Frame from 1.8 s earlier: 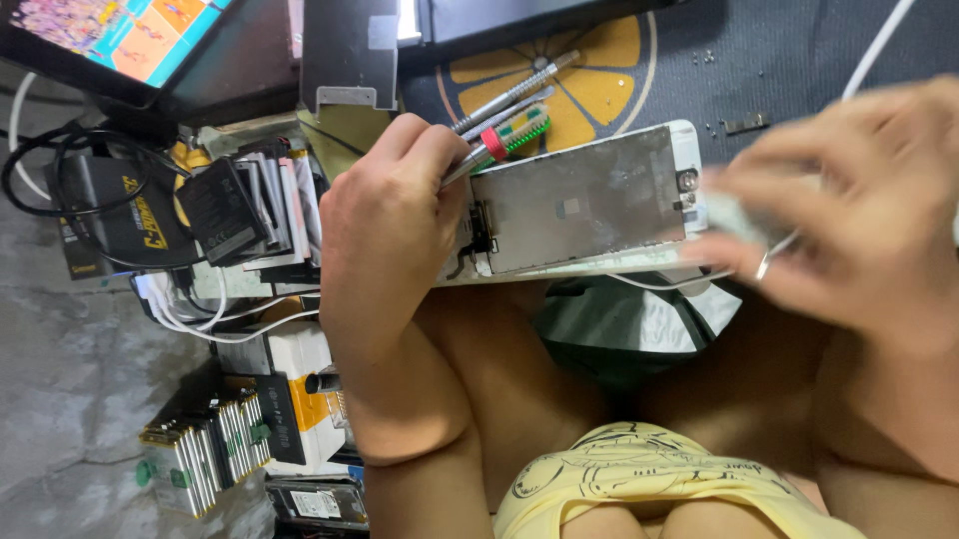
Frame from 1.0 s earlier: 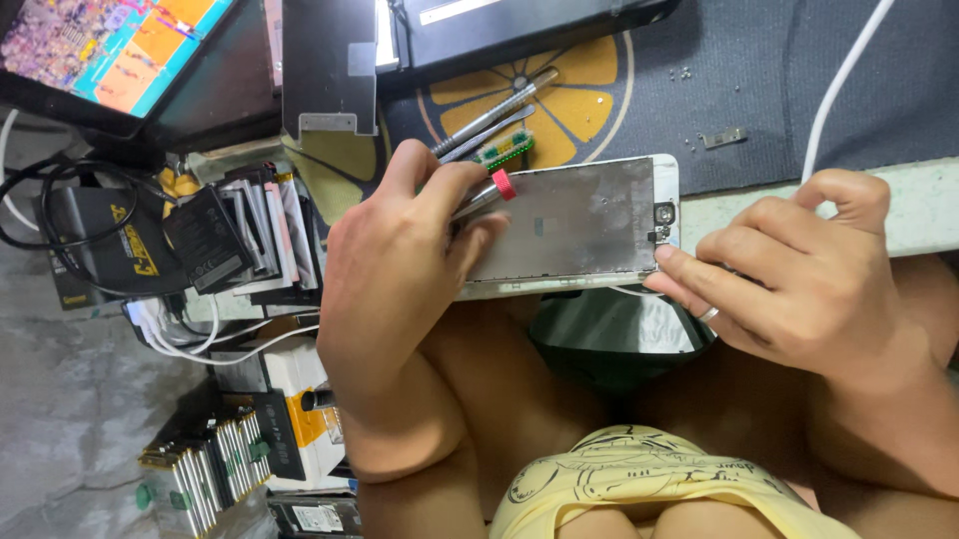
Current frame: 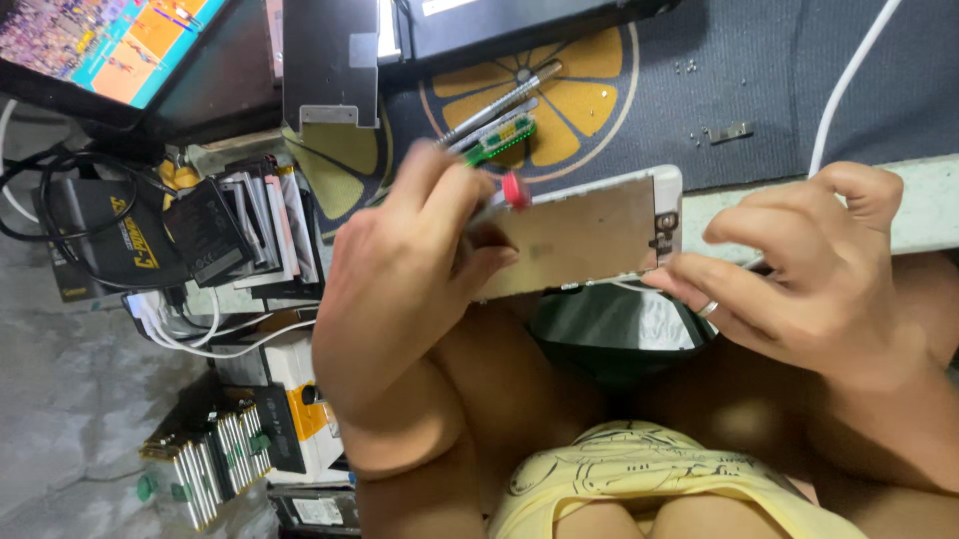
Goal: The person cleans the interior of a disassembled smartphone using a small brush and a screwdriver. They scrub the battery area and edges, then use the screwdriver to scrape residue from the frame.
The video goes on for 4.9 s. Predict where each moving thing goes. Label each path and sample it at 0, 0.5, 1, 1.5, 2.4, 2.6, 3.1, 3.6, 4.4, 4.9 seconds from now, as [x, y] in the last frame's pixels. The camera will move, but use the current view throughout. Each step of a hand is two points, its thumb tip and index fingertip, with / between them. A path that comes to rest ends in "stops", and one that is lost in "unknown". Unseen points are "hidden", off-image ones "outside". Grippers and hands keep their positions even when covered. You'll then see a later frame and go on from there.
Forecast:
white smartphone screen assembly: [569, 235] [615, 140] [640, 110] [649, 160] [652, 175] [646, 182] [631, 232] [630, 228] [640, 231] [639, 233]
red-capped precision screwdriver: [494, 202] [416, 185] [499, 170] [538, 198] [556, 207] [562, 220] [546, 204] [561, 196] [569, 191] [570, 189]
left hand: [507, 257]/[487, 198] [484, 184]/[474, 154] [540, 162]/[540, 114] [589, 197]/[562, 188] [603, 221]/[551, 218] [595, 241]/[558, 225] [562, 220]/[583, 110] [570, 207]/[578, 100] [573, 205]/[588, 104] [566, 211]/[582, 116]
right hand: [657, 274]/[682, 259] [682, 172]/[735, 66] [673, 123]/outside [658, 167]/outside [662, 183]/[699, 2] [650, 195]/outside [637, 250]/[645, 65] [632, 234]/[646, 60] [648, 237]/[653, 66] [645, 242]/[651, 62]

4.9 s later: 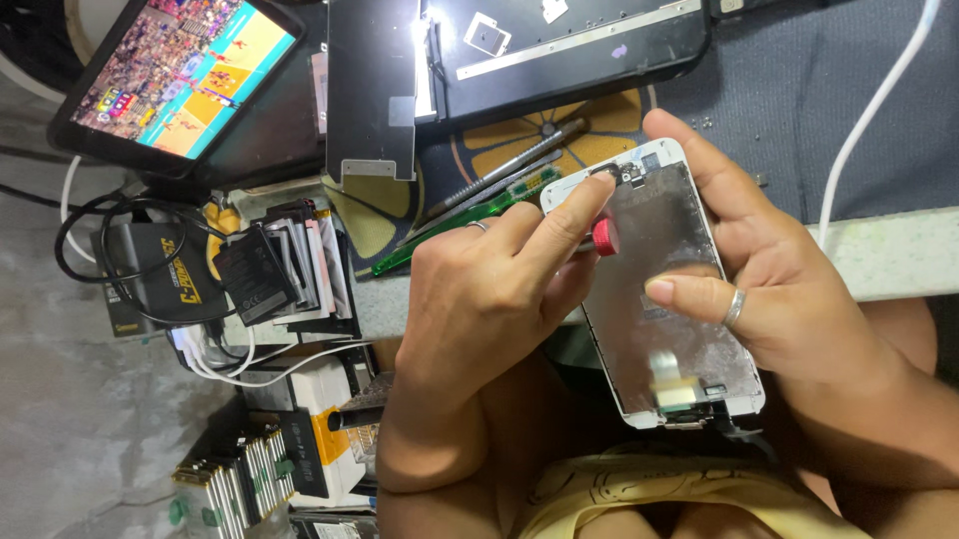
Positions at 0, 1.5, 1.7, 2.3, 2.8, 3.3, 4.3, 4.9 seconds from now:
white smartphone screen assembly: [655, 280] [645, 292] [645, 293] [645, 294] [646, 295] [793, 202] [786, 199] [698, 247]
red-capped precision screwdriver: [590, 241] [586, 239] [590, 237] [590, 248] [586, 251] [443, 176] [474, 174] [474, 174]
green toothbrush: [454, 225] [454, 225] [454, 225] [454, 225] [454, 225] [454, 225] [503, 205] [503, 203]
left hand: [585, 260]/[603, 178] [586, 252]/[589, 198] [588, 248]/[590, 199] [586, 252]/[590, 207] [595, 256]/[593, 198] [441, 194]/[441, 144] [500, 218]/[480, 222] [472, 220]/[473, 210]
right hand: [661, 290]/[663, 124] [652, 302]/[647, 148] [653, 303]/[649, 147] [651, 304]/[652, 142] [657, 301]/[651, 148] [813, 212]/[807, 178] [807, 211]/[792, 236] [701, 257]/[748, 84]

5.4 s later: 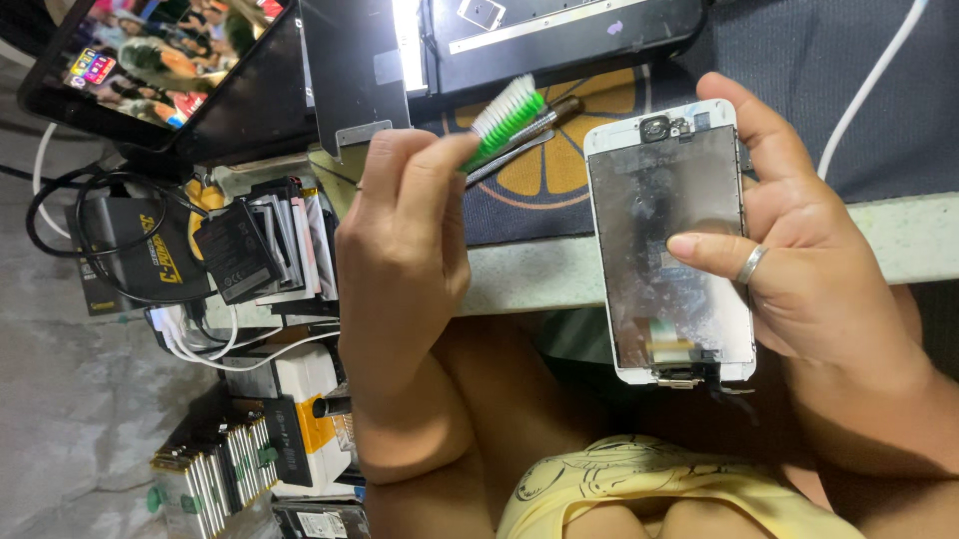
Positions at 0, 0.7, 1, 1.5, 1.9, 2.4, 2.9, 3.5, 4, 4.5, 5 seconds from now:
white smartphone screen assembly: [671, 243] [626, 281] [625, 286] [624, 285] [628, 286] [627, 290] [633, 284] [633, 286] [638, 278] [639, 271] [655, 250]
green toothbrush: [487, 139] [521, 146] [520, 151] [575, 215] [532, 149] [536, 173] [529, 184] [538, 201] [540, 201] [519, 148] [489, 166]
left hand: [462, 167]/[461, 146] [501, 181]/[515, 147] [500, 190]/[510, 147] [549, 241]/[574, 198] [503, 208]/[523, 158] [514, 216]/[534, 170] [495, 224]/[519, 187] [514, 230]/[544, 192] [509, 239]/[534, 200] [492, 196]/[509, 156] [492, 190]/[477, 149]
right hand: [682, 245]/[705, 85] [628, 280]/[626, 133] [629, 286]/[622, 142] [628, 285]/[626, 148] [629, 286]/[627, 151] [632, 290]/[623, 155] [633, 283]/[633, 143] [636, 288]/[638, 150] [646, 282]/[653, 136] [644, 276]/[651, 130] [668, 254]/[684, 104]

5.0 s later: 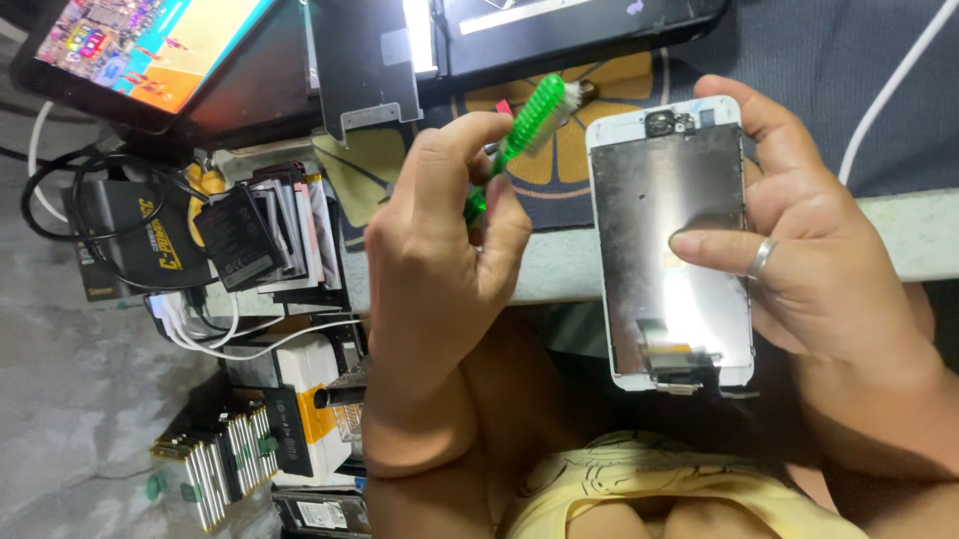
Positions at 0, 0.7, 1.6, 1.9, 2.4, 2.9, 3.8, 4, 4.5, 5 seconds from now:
white smartphone screen assembly: [671, 244] [708, 200] [688, 195] [687, 194] [690, 189] [756, 152] [682, 175] [642, 233] [619, 312] [653, 260]
green toothbrush: [506, 153] [660, 369] [582, 345] [573, 363] [571, 358] [551, 247] [495, 164] [460, 163] [564, 211] [527, 235]
left hand: [506, 178]/[494, 134] [632, 344]/[655, 316] [579, 329]/[599, 299] [571, 340]/[604, 303] [576, 334]/[597, 305] [633, 295]/[587, 207] [560, 168]/[516, 115] [516, 169]/[516, 133] [588, 223]/[592, 176] [602, 198]/[591, 157]
right hand: [685, 248]/[707, 93] [718, 205]/[802, 39] [718, 205]/[798, 42] [732, 204]/[795, 49] [724, 207]/[805, 39] [762, 194]/[906, 42] [815, 184]/[837, 117] [925, 127]/[726, 122] [651, 273]/[611, 189] [672, 228]/[677, 141]

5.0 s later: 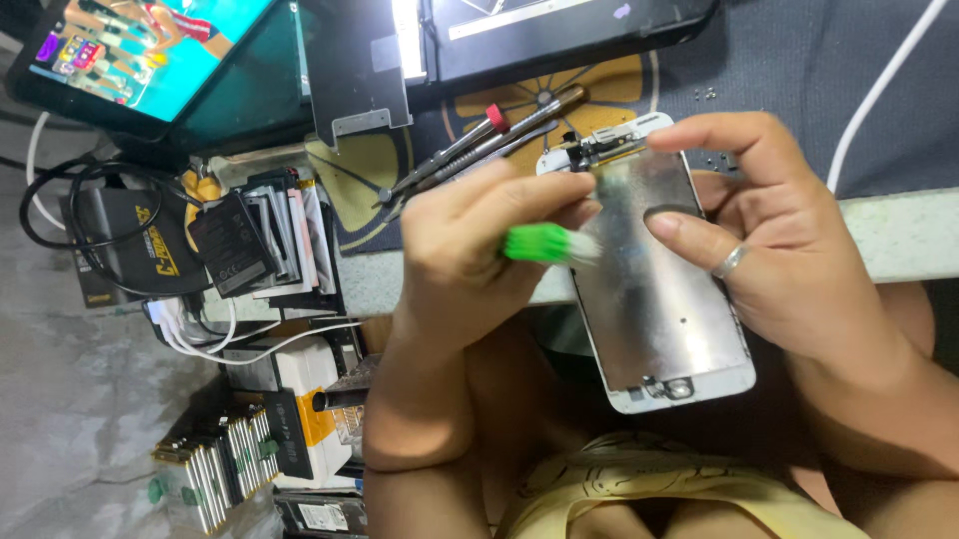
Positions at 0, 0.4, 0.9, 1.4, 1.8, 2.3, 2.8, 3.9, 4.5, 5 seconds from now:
white smartphone screen assembly: [646, 265] [644, 251] [644, 266] [643, 270] [646, 274] [645, 276] [648, 275] [646, 289] stops
green toothbrush: [518, 243] [557, 255] [552, 260] [523, 238] [509, 230] [506, 227] [505, 229] [499, 209] [503, 220] [479, 231]
left hand: [593, 205]/[579, 166] [569, 218]/[603, 170] [575, 218]/[602, 169] [579, 215]/[588, 158] [569, 216]/[578, 163] [564, 221]/[572, 171] [558, 225]/[568, 180] [568, 202]/[549, 173] [562, 218]/[557, 179] [544, 221]/[535, 176]
right hand: [664, 232]/[667, 146] [663, 229]/[656, 165] [661, 246]/[645, 178] [656, 246]/[644, 189] [658, 248]/[647, 191] [660, 251]/[647, 197] [665, 251]/[652, 204] [657, 254]/[661, 174] [656, 256]/[627, 174] [667, 268]/[645, 204]

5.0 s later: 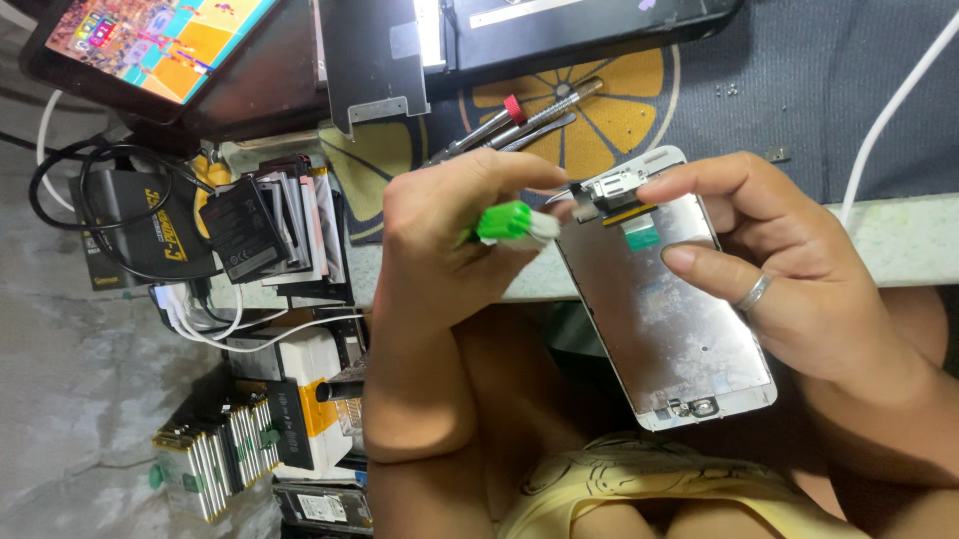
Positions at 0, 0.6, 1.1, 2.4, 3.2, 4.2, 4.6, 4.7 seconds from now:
white smartphone screen assembly: [662, 287] [666, 290] [668, 288] [661, 368] [668, 241] [618, 241] [611, 234] [607, 233]
green toothbrush: [491, 225] [512, 280] [520, 277] [549, 333] [523, 260] [541, 246] [540, 231] [535, 231]
left hand: [559, 216]/[553, 169] [572, 246]/[579, 216] [586, 247]/[581, 210] [542, 396]/[633, 259] [586, 333]/[560, 173] [545, 308]/[542, 184] [541, 297]/[538, 180] [541, 292]/[533, 180]
right hand: [681, 268]/[661, 201] [682, 265]/[650, 187] [683, 262]/[660, 156] [639, 331]/[619, 166] [864, 228]/[774, 99] [678, 305]/[699, 173] [670, 301]/[679, 173] [673, 295]/[676, 176]

